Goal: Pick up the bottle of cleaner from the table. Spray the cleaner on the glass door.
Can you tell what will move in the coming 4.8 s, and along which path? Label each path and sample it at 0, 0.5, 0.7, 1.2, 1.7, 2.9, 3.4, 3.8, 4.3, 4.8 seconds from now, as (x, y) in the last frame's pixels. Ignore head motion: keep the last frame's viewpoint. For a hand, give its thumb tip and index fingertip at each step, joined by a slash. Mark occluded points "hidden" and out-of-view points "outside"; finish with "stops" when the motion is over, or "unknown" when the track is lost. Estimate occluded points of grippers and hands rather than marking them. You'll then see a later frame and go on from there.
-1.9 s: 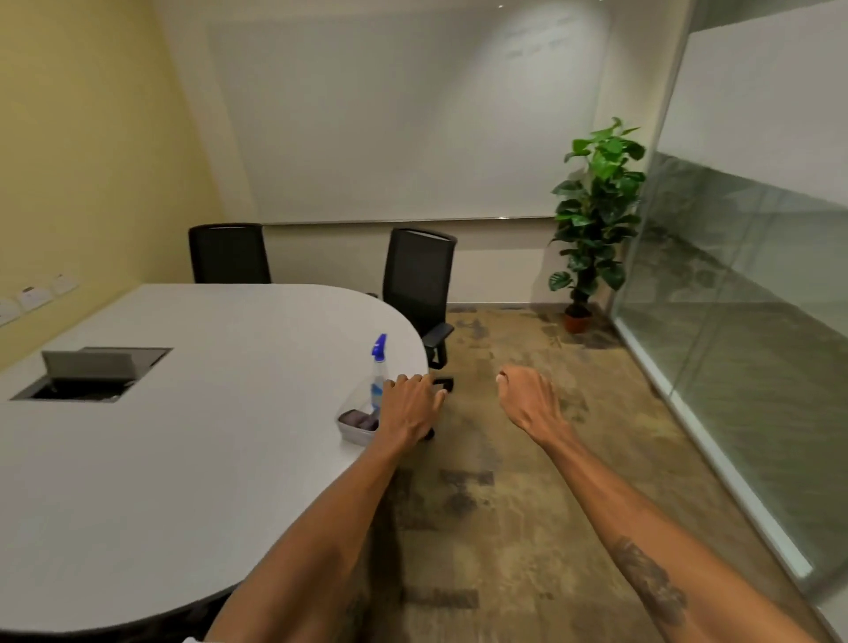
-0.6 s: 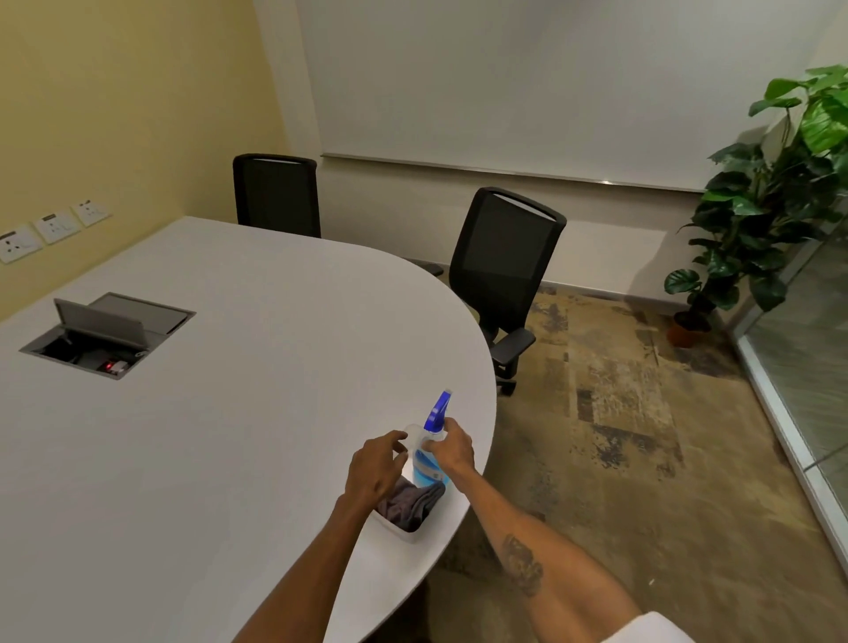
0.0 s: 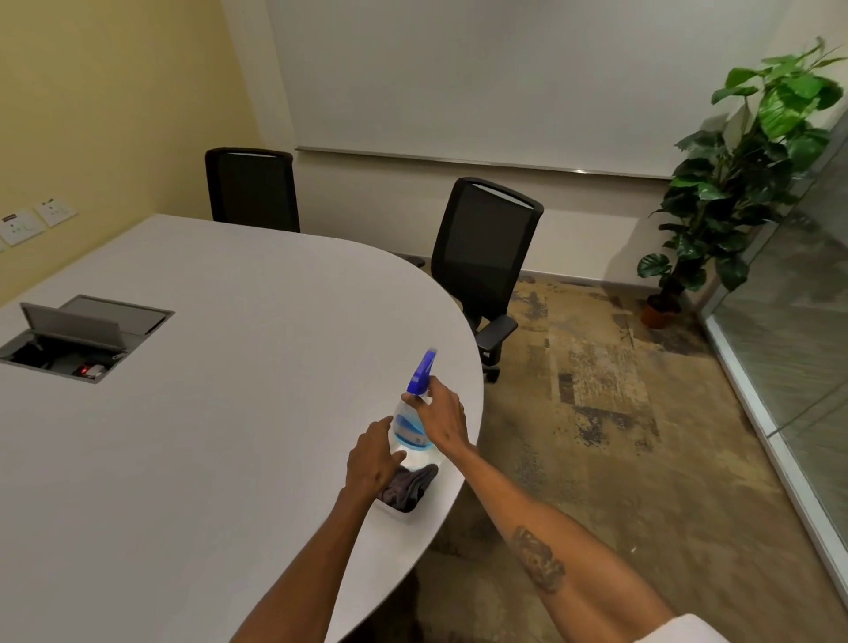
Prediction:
blue spray bottle of cleaner: (415, 410) (491, 431) (585, 478) outside hidden hidden hidden hidden hidden hidden
left hand: (409, 446)/(392, 418) (509, 488)/(475, 427) (591, 541)/(564, 477) outside unknown
right hand: (406, 395)/(420, 389) (496, 396)/(510, 388) (622, 445)/(647, 433) unknown

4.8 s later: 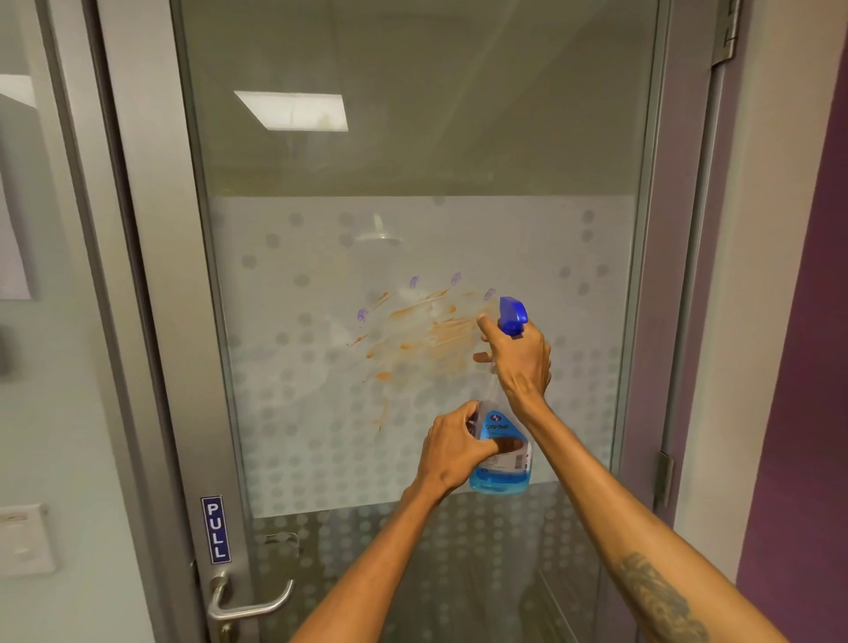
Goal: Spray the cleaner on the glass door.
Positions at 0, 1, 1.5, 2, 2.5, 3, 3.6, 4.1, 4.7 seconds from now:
blue spray bottle of cleaner: (502, 412) (498, 412) (478, 396) (431, 407) (389, 426) (370, 442) (358, 467) (349, 510) outside
left hand: (509, 435)/(491, 421) (508, 433)/(489, 417) (486, 418)/(464, 403) (444, 429)/(423, 413) (401, 452)/(380, 434) (383, 470)/(363, 452) (364, 497)/(350, 470) (371, 543)/(340, 521) outside
right hand: (484, 319)/(492, 337) (481, 318)/(487, 334) (455, 298)/(461, 319) (405, 308)/(416, 331) (357, 331)/(368, 351) (344, 346)/(356, 366) (328, 377)/(348, 380) (328, 457)/(346, 444) outside

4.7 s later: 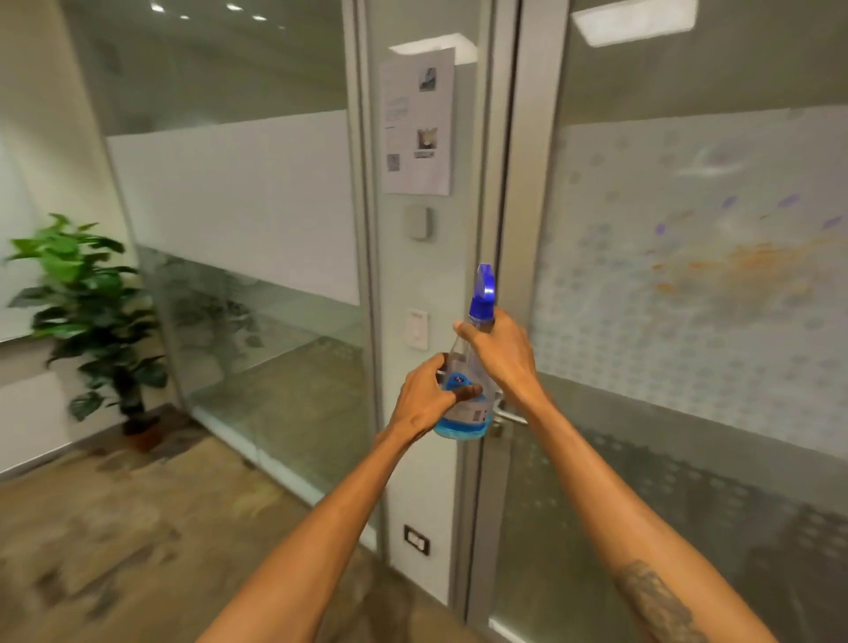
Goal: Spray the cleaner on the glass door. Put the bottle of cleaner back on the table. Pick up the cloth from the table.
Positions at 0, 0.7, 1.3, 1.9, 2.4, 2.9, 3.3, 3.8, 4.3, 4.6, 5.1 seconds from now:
blue spray bottle of cleaner: (468, 370) outside outside outside outside outside outside outside stops
left hand: (471, 389)/(454, 369) outside outside outside outside outside outside outside outside outside outside
right hand: (449, 322)/(461, 325) outside outside outside outside outside outside outside outside outside outside

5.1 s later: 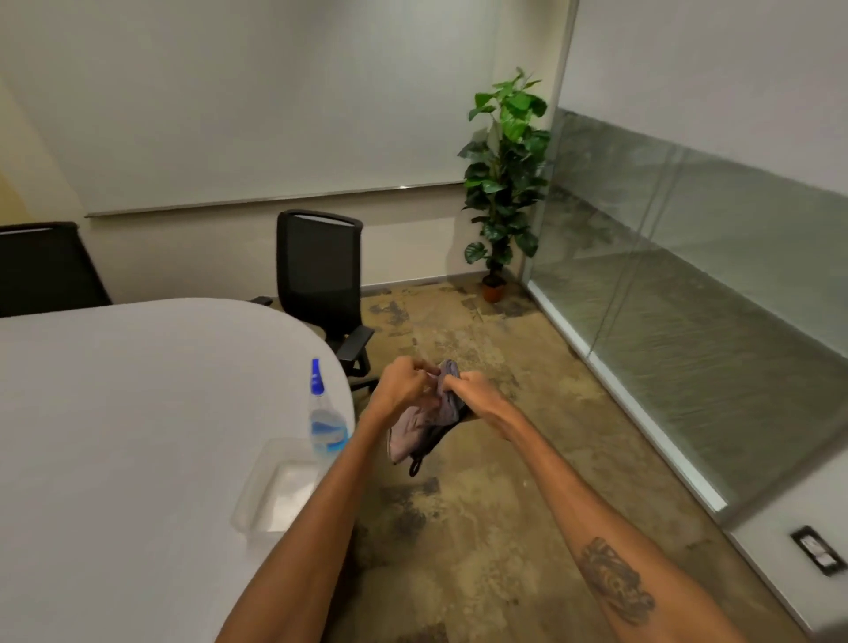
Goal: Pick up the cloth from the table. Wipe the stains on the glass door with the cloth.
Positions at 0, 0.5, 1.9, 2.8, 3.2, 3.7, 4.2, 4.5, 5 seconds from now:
gray cloth with black trim: (427, 419) (726, 471) outside hidden hidden hidden hidden hidden hidden
left hand: (426, 380)/(433, 378) (789, 411)/(762, 390) unknown
right hand: (441, 385)/(440, 399) (804, 420)/(823, 442) unknown

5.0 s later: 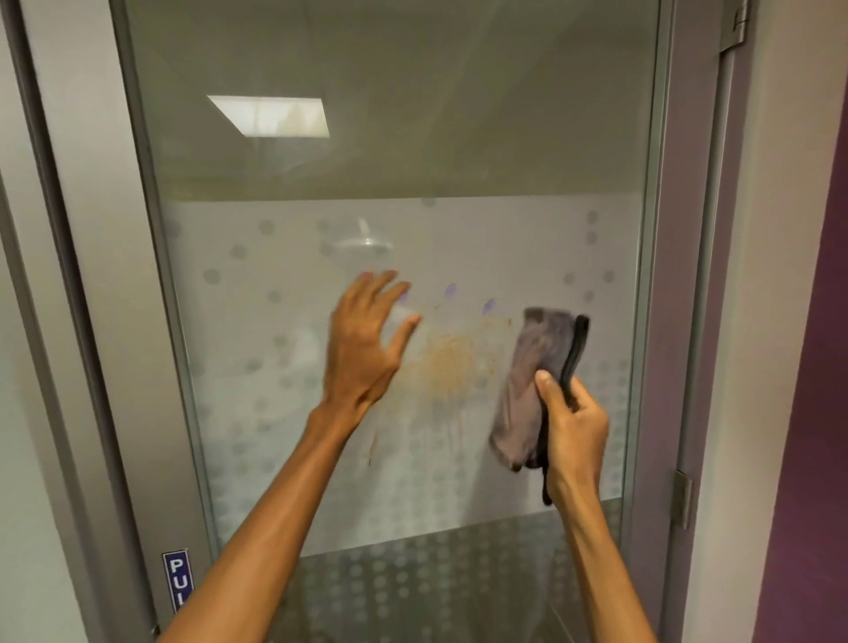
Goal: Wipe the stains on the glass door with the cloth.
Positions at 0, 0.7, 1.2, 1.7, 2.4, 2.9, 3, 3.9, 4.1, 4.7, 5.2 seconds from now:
gray cloth with black trim: (538, 388) (504, 332) (504, 328) (516, 343) (537, 347) (482, 374) (508, 361) (420, 318) (347, 321) (370, 369) (393, 471)
left hand: (414, 316)/(403, 285) (296, 332)/(285, 293) (292, 336)/(281, 294) (289, 339)/(274, 296) (292, 340)/(275, 299) (274, 350)/(257, 307) (270, 354)/(251, 312) (272, 352)/(256, 310) (271, 351)/(253, 309) (266, 361)/(249, 316) (269, 363)/(247, 324)
right hand: (540, 377)/(538, 363) (494, 317)/(497, 308) (473, 312)/(519, 277) (515, 330)/(540, 304) (522, 327)/(551, 307) (479, 371)/(486, 335) (498, 350)/(519, 319) (403, 310)/(410, 273) (329, 331)/(335, 291) (361, 370)/(360, 331) (397, 473)/(367, 450)

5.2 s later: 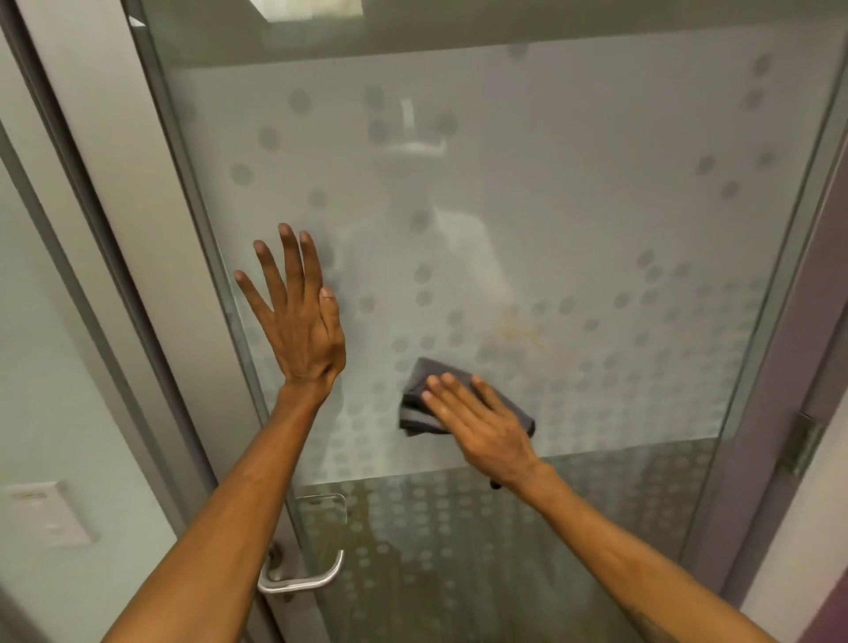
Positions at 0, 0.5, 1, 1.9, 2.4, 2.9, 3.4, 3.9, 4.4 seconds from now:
gray cloth with black trim: (462, 404) (458, 354) (587, 365) (433, 341) (640, 354) (387, 423) (385, 464) (571, 448) (694, 437)
left hand: (318, 282)/(289, 234) (319, 288)/(291, 240) (319, 287)/(291, 239) (321, 292)/(295, 244) (322, 295)/(293, 247) (326, 295)/(297, 248) (328, 299)/(297, 252) unknown
right hand: (466, 407)/(433, 382) (462, 363)/(442, 331) (591, 361)/(636, 325) (434, 356)/(415, 317) (642, 371)/(670, 323) (379, 439)/(356, 410) (368, 487)/(347, 482) (575, 476)/(552, 472) (686, 456)/(667, 415)

